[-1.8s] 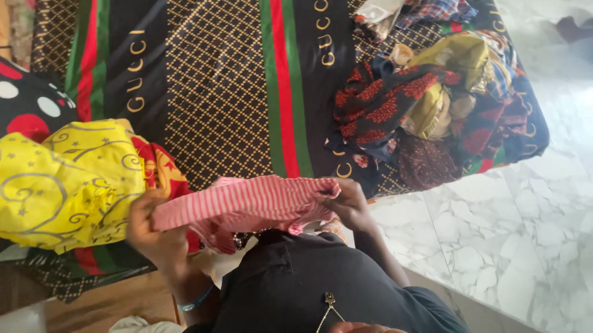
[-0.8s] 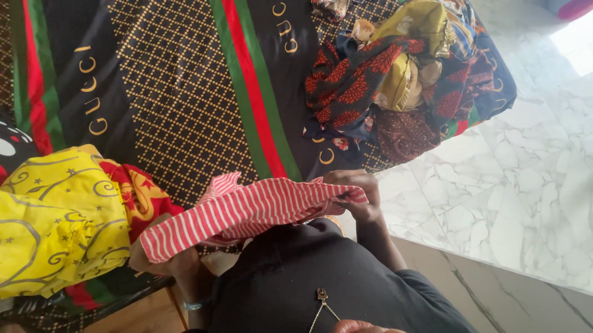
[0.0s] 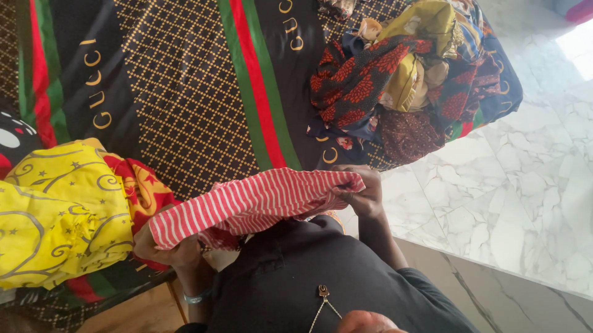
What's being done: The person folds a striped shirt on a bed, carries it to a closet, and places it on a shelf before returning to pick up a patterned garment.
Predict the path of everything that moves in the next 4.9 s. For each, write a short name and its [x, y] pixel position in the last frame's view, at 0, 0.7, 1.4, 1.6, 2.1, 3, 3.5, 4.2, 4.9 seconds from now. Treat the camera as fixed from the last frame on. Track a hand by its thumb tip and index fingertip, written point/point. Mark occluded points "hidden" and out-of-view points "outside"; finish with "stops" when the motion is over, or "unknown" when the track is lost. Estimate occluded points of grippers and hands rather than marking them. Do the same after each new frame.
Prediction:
red and white striped shirt: [258, 201] [274, 149] [304, 106] [303, 104] [292, 123] [289, 144] [293, 145] [300, 147] [293, 151]
left hand: [192, 227]/[188, 225] [214, 117]/[203, 118] [256, 163]/[240, 158] [258, 144]/[239, 145] [219, 169]/[217, 172] [238, 179]/[234, 175] [289, 194]/[289, 175] [298, 220]/[295, 196] [284, 204]/[278, 201]
right hand: [334, 192]/[338, 189] [333, 102]/[333, 97] [375, 155]/[393, 149] [352, 161]/[344, 148] [352, 152]/[356, 157] [321, 171]/[325, 159] [318, 173]/[321, 162] [273, 169]/[279, 149] [294, 216]/[290, 204]

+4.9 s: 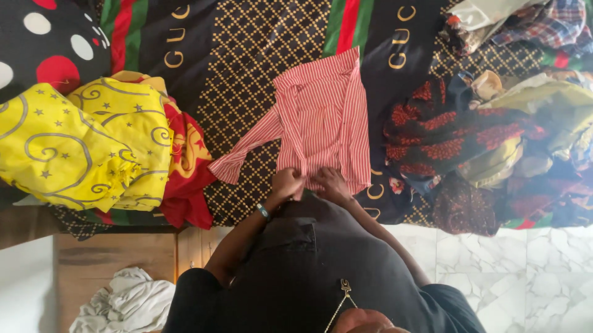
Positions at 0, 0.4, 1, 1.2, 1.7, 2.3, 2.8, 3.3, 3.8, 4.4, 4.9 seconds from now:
red and white striped shirt: [320, 122] [312, 113] [312, 127] [309, 134] [296, 143] [294, 147] [310, 132] [301, 132] [302, 126] [308, 123] [297, 112]
left hand: [305, 178]/[298, 174] [273, 155]/[273, 156] [315, 195]/[319, 184] [285, 151]/[284, 147] [252, 104]/[248, 109] [283, 84]/[284, 80] [266, 114]/[252, 111] [241, 111]/[238, 106] [281, 189]/[284, 187] [272, 186]/[273, 181] [261, 179]/[265, 177]
right hand: [316, 192]/[312, 179] [326, 180]/[324, 178] [326, 171]/[320, 177] [303, 189]/[316, 181] [301, 204]/[305, 197] [299, 202]/[302, 200] [313, 199]/[311, 188] [319, 188]/[324, 188] [322, 179]/[323, 176] [320, 181]/[315, 180] [319, 178]/[316, 174]

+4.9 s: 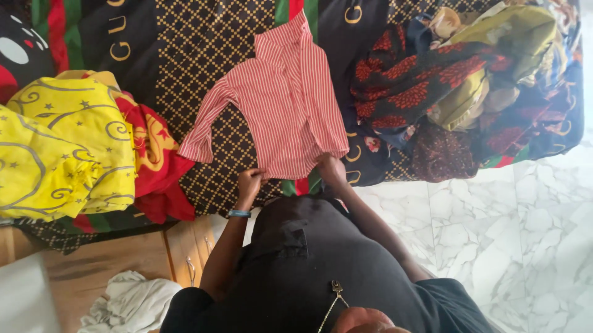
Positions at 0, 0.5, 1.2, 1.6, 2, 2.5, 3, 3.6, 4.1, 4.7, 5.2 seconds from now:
red and white striped shirt: [287, 100] [275, 106] [277, 114] [274, 129] [274, 134] [269, 127] [269, 122] [270, 126] [264, 128] [288, 138] [300, 149]
left hand: [262, 173]/[266, 170] [261, 160]/[256, 155] [292, 123]/[293, 122] [277, 83]/[274, 81] [254, 75]/[255, 70] [300, 136]/[283, 116] [297, 140]/[282, 121] [293, 139]/[283, 123] [276, 104]/[297, 103] [289, 87]/[306, 91] [282, 105]/[272, 100]
right hand: [319, 163]/[316, 160] [326, 163]/[325, 163] [322, 155]/[320, 154] [301, 179]/[297, 178] [303, 189]/[299, 186] [297, 168]/[295, 162] [317, 139]/[322, 140] [345, 121]/[352, 112] [312, 145]/[322, 134] [355, 104]/[353, 103] [411, 88]/[403, 81]

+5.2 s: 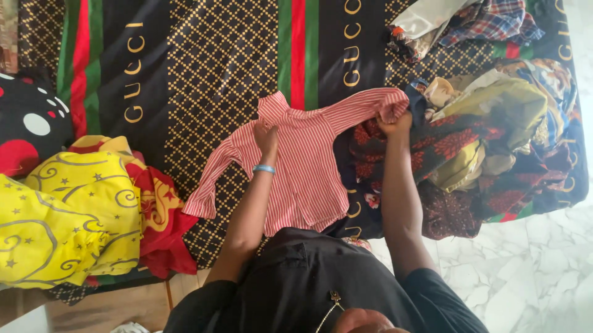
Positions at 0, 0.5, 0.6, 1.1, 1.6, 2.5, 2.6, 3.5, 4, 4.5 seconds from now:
red and white striped shirt: [296, 165] [302, 166] [302, 163] [299, 165] [291, 178] [285, 143] [285, 141] [279, 133] stops
left hand: [276, 123]/[267, 118] [281, 111]/[274, 105] [282, 109]/[278, 106] [280, 101]/[272, 92] [273, 129]/[254, 111] [251, 195]/[252, 196] [251, 193]/[250, 196] [255, 194]/[256, 195] [260, 197]/[251, 196] [290, 205]/[285, 194]
right hand: [401, 102]/[392, 95] [424, 124]/[419, 108] [416, 118]/[417, 112] [436, 125]/[426, 121] [383, 168]/[401, 160] [338, 179]/[340, 179] [340, 179]/[338, 178] [326, 183]/[325, 178] [327, 188]/[335, 190] [308, 178]/[312, 179]

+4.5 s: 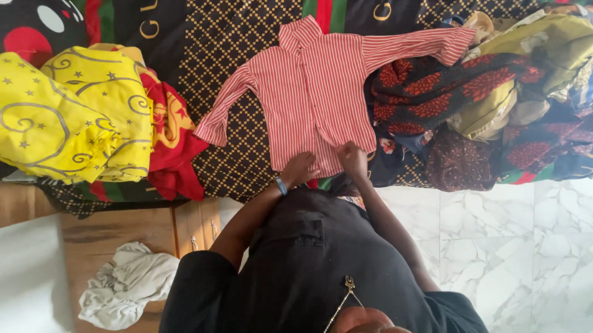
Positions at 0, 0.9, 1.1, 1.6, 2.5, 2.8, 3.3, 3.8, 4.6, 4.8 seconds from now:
red and white striped shirt: [313, 100] [300, 107] [303, 107] [311, 106] [325, 95] [342, 92] [336, 102] [329, 105] [337, 97] [336, 96]
left hand: [318, 175]/[313, 162] [316, 167]/[311, 165] [313, 144]/[308, 143] [303, 117]/[305, 118] [325, 152]/[317, 125] [302, 142]/[293, 129] [279, 163]/[277, 167] [279, 160]/[281, 157] stops
right hand: [339, 147]/[343, 149] [321, 168]/[323, 158] [321, 167]/[320, 160] [319, 167]/[318, 164] [351, 157]/[351, 149] [360, 153]/[359, 157] [363, 154]/[364, 155] [363, 156]/[365, 156] [321, 161]/[328, 164] [327, 162]/[332, 163]

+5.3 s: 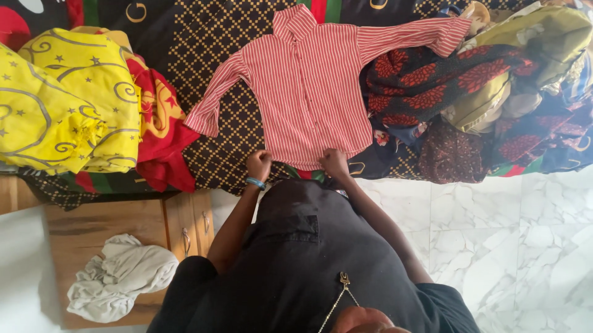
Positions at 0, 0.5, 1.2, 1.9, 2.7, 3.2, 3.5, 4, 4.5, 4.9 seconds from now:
red and white striped shirt: [307, 93] [299, 92] [299, 99] [273, 101] [273, 101] [273, 101] [273, 101] [251, 137] [248, 133] [271, 142]
left hand: [270, 151]/[270, 153] [281, 148]/[280, 147] [318, 153]/[322, 131] [307, 144]/[310, 122] [301, 113]/[297, 93] [302, 102]/[299, 82] [305, 94]/[302, 73] [295, 69]/[288, 53] [280, 52]/[275, 55] [272, 73]/[269, 70]
right hand: [319, 158]/[324, 162] [339, 150]/[337, 146] [325, 143]/[326, 142] [380, 132]/[378, 126] [301, 101]/[306, 81] [306, 93]/[307, 74] [307, 94]/[313, 73] [306, 99]/[310, 79] [308, 98]/[313, 79] [310, 94]/[314, 75]

